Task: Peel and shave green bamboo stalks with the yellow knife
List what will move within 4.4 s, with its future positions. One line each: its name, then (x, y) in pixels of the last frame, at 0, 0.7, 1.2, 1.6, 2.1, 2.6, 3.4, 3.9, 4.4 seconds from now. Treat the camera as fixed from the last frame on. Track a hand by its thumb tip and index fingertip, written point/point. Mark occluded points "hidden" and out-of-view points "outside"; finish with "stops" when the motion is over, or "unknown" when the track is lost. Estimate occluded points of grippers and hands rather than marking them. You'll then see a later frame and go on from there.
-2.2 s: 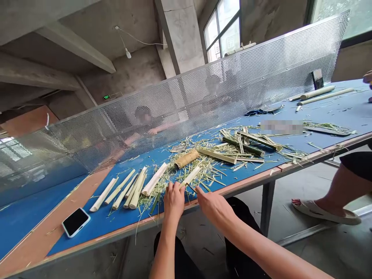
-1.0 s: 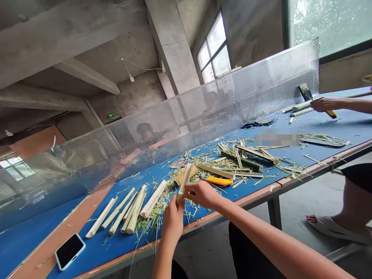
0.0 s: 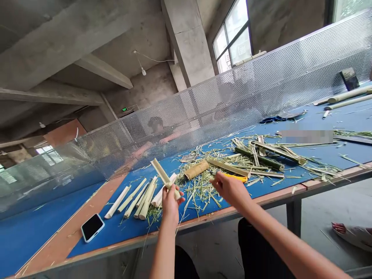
short split green bamboo stalk: (164, 177) (184, 177) (187, 177) (193, 181) (189, 177) (185, 176) (187, 175) (189, 180) (200, 181)
yellow utility knife: (235, 178) (209, 187) (205, 197) (210, 201) (202, 202) (199, 199) (205, 198) (204, 196) (215, 198)
left hand: (175, 184)/(173, 187) (193, 191)/(190, 189) (194, 192)/(191, 194) (193, 194)/(192, 191) (191, 194)/(188, 192) (191, 191)/(189, 190) (196, 190)/(192, 194) (195, 194)/(189, 195) (199, 192)/(197, 196)
right hand: (213, 184)/(215, 186) (208, 188)/(204, 185) (206, 199)/(201, 192) (210, 202)/(205, 195) (205, 202)/(202, 195) (204, 198)/(201, 193) (203, 197)/(209, 197) (204, 192)/(204, 193) (213, 196)/(210, 194)

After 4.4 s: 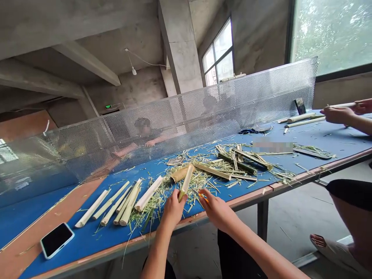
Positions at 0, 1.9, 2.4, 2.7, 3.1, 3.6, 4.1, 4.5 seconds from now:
short split green bamboo stalk: (187, 182) (170, 154) (170, 163) stops
yellow utility knife: (202, 196) (188, 165) (181, 172) hidden hidden hidden hidden hidden
left hand: (186, 193)/(183, 198) (178, 166)/(174, 163) (180, 172)/(176, 173) (179, 172)/(176, 173) (180, 171)/(176, 173) (179, 171)/(177, 175) stops
right hand: (199, 197)/(196, 195) (187, 168)/(184, 165) (179, 172)/(182, 174) stops

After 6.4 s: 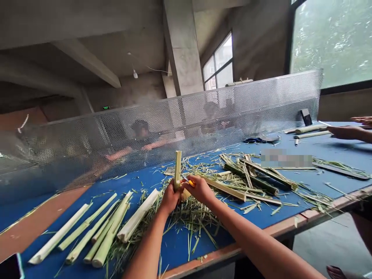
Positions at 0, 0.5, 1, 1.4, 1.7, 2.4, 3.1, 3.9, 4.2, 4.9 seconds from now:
short split green bamboo stalk: (178, 170) (186, 171) (187, 171) (186, 169) (184, 167) (185, 175) (173, 170) stops
yellow utility knife: (191, 183) (191, 179) (191, 184) (192, 182) (193, 178) (192, 188) (189, 184) (184, 180) (182, 178) (182, 186)
left hand: (186, 185)/(183, 182) (189, 186)/(186, 178) (189, 188)/(188, 186) (190, 183)/(190, 182) (190, 181)/(186, 176) (190, 190)/(185, 188) (183, 184)/(177, 182) (182, 183)/(179, 181) (185, 186)/(181, 181) (185, 187)/(181, 189)
right hand: (184, 182)/(184, 182) (185, 183)/(185, 185) (189, 186)/(188, 187) (189, 183)/(188, 184) (189, 175)/(191, 180) (189, 190)/(194, 191) (187, 185)/(190, 187) unknown

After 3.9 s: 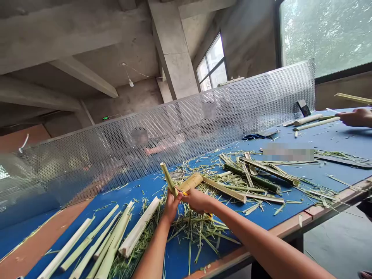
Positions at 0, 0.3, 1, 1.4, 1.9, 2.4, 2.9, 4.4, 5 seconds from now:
short split green bamboo stalk: (169, 179) (171, 179) (170, 179) (168, 179) (178, 180) (180, 179) (177, 180) (177, 181) (166, 181)
yellow utility knife: (183, 187) (181, 186) (181, 193) (186, 193) (188, 193) (188, 190) (192, 187) (182, 189) (185, 187)
left hand: (180, 191)/(178, 188) (184, 194)/(181, 188) (183, 195)/(180, 198) (182, 198)/(180, 191) (187, 197)/(182, 194) (187, 194)/(182, 195) (185, 194)/(180, 194) (186, 197)/(181, 197) (178, 193)/(174, 191)

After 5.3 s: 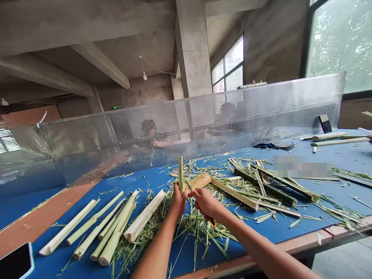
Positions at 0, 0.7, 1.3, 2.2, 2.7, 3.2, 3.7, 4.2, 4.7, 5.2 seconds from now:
short split green bamboo stalk: (181, 175) (182, 175) (185, 170) (197, 169) (209, 159) (190, 151) (201, 151) stops
yellow utility knife: (198, 197) (194, 195) (201, 173) (210, 173) (221, 164) (216, 168) stops
left hand: (189, 190)/(184, 187) (185, 190)/(185, 188) (199, 187)/(188, 176) (198, 157)/(195, 155) (215, 148)/(209, 147) (192, 138)/(187, 136) (202, 140)/(197, 134) (204, 144)/(198, 129) (201, 144)/(198, 135) (204, 144)/(201, 136)
right hand: (192, 191)/(189, 200) (195, 194)/(195, 202) (194, 177)/(194, 177) (201, 173)/(203, 176) (213, 163)/(213, 169) (210, 165)/(210, 171) (210, 167)/(211, 175) stops

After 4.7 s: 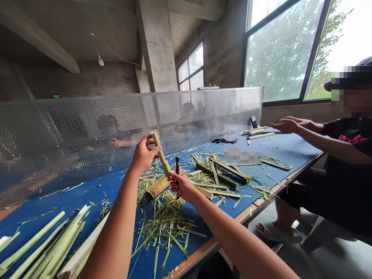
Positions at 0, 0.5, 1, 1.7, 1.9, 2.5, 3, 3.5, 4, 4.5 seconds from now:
short split green bamboo stalk: (162, 155) (163, 155) (164, 158) (164, 158) (168, 156) (160, 158) (164, 164) (168, 165) (173, 172) (173, 173)
yellow utility knife: (178, 173) (177, 174) (176, 174) (177, 174) (180, 173) (182, 174) (173, 156) (176, 177) (176, 182) (178, 183)
left hand: (162, 148)/(158, 139) (164, 148)/(162, 140) (164, 149)/(161, 141) (164, 148)/(160, 140) (173, 160)/(170, 158) (161, 172)/(161, 171) (162, 177)/(162, 175) (167, 177)/(165, 178) (172, 184)/(168, 187) (172, 184)/(169, 185)
right hand: (171, 173)/(172, 178) (170, 173)/(172, 178) (172, 175)/(174, 181) (171, 175)/(173, 181) (173, 172)/(176, 176) (172, 173)/(174, 176) (167, 159)/(168, 162) (174, 178)/(177, 182) (177, 183)/(180, 184) (180, 183)/(183, 185)

